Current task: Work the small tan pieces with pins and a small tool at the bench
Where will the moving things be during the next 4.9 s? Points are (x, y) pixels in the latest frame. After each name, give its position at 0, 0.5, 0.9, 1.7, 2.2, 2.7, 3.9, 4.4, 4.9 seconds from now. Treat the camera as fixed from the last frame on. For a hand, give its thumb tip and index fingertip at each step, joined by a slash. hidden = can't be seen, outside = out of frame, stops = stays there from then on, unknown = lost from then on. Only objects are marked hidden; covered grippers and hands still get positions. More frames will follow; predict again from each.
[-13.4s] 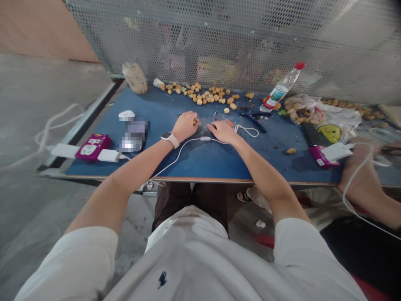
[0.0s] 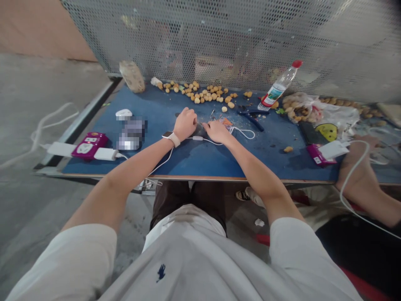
small tan piece: (195, 120) (193, 120) (191, 116) (190, 115) (189, 114) (188, 113) (187, 115) (192, 119) (193, 118)
black corded pen-shaped rotary tool: (207, 125) (212, 123) (218, 121) hidden hidden hidden (222, 128) hidden hidden
thin metal pin: hidden hidden hidden hidden hidden hidden (211, 114) (198, 117) (197, 116)
left hand: (191, 122)/(194, 126) (191, 122)/(194, 122) (194, 122)/(194, 117) (192, 121)/(193, 117) (192, 120)/(192, 116) (190, 117)/(191, 116) (188, 119)/(191, 117) (196, 121)/(196, 123) (196, 120)/(195, 124)
right hand: (203, 123)/(205, 132) (206, 120)/(207, 129) (213, 121)/(215, 122) (199, 141)/(203, 139) (200, 123)/(201, 124) (195, 123)/(197, 122) (205, 109)/(206, 109) (194, 117)/(196, 117) (193, 117)/(195, 119)

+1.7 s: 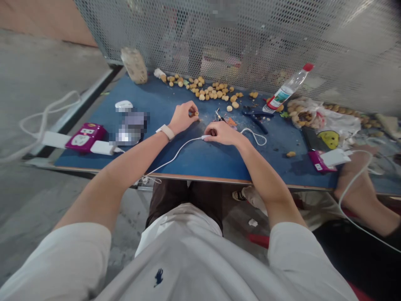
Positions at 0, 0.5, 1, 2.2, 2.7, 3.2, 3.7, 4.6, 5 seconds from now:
small tan piece: (193, 112) (193, 111) (191, 109) (190, 112) (195, 116) (196, 116) (198, 115) (201, 117) (203, 120)
thin metal pin: hidden hidden hidden (216, 113) (202, 115) (201, 114) hidden hidden hidden
left hand: (195, 118)/(196, 114) (195, 118)/(195, 114) (193, 114)/(195, 114) (191, 116)/(194, 115) (199, 119)/(199, 121) (200, 118)/(198, 122) (199, 117)/(199, 121) stops
right hand: (201, 140)/(205, 138) (204, 121)/(204, 122) (198, 121)/(200, 120) (209, 108)/(211, 108) (198, 115)/(199, 115) (197, 114)/(198, 117) (196, 114)/(199, 116) (201, 117)/(204, 119) (202, 121)/(202, 120)

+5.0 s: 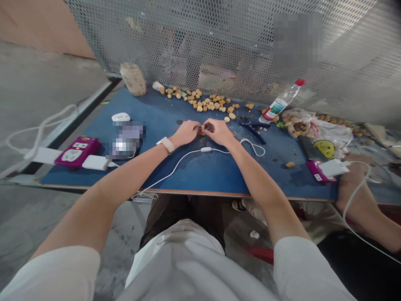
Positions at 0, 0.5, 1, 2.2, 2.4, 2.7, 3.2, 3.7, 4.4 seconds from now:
small tan piece: (201, 130) (204, 134) (200, 133) (200, 117) (201, 117) (201, 119) hidden hidden (200, 127)
left hand: (195, 127)/(201, 132) (186, 123)/(193, 125) (188, 122)/(194, 125) (199, 126)/(202, 115) (199, 126)/(203, 114) (200, 128)/(204, 118) (188, 128)/(198, 118) (186, 125)/(193, 120) (198, 132)/(198, 131)
right hand: (200, 132)/(201, 131) (201, 131)/(204, 132) (199, 132)/(199, 133) (201, 125)/(197, 114) (201, 126)/(199, 115) (201, 124)/(201, 119) (205, 122)/(201, 122) (196, 122)/(198, 127) (200, 117)/(197, 122)

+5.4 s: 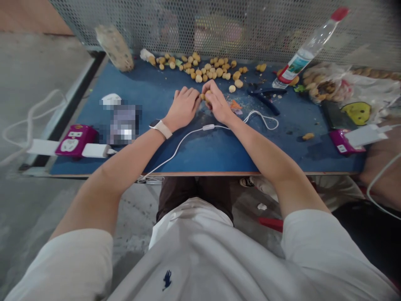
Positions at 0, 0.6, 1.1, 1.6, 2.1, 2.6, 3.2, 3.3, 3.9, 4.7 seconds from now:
small tan piece: (202, 97) (202, 97) (199, 100) (202, 101) (191, 99) (181, 91) (185, 97) (188, 98) (190, 106) (191, 106)
thin metal pin: hidden hidden hidden hidden (217, 98) (219, 93) (216, 96) (216, 97) (214, 99) (204, 99)
left hand: (202, 99)/(200, 101) (195, 97)/(195, 99) (198, 93)/(195, 100) (197, 96)/(195, 101) (189, 91)/(186, 104) (176, 81)/(175, 95) (183, 89)/(181, 102) (185, 92)/(182, 104) (192, 99)/(189, 110) (191, 104)/(187, 109)
right hand: (199, 86)/(199, 96) (192, 104)/(190, 91) (190, 108)/(187, 91) (190, 108)/(190, 94) (207, 95)/(213, 95) (211, 86)/(216, 92) (205, 88)/(211, 84) (204, 87)/(209, 82) (209, 106)/(212, 105) (195, 101)/(198, 102)

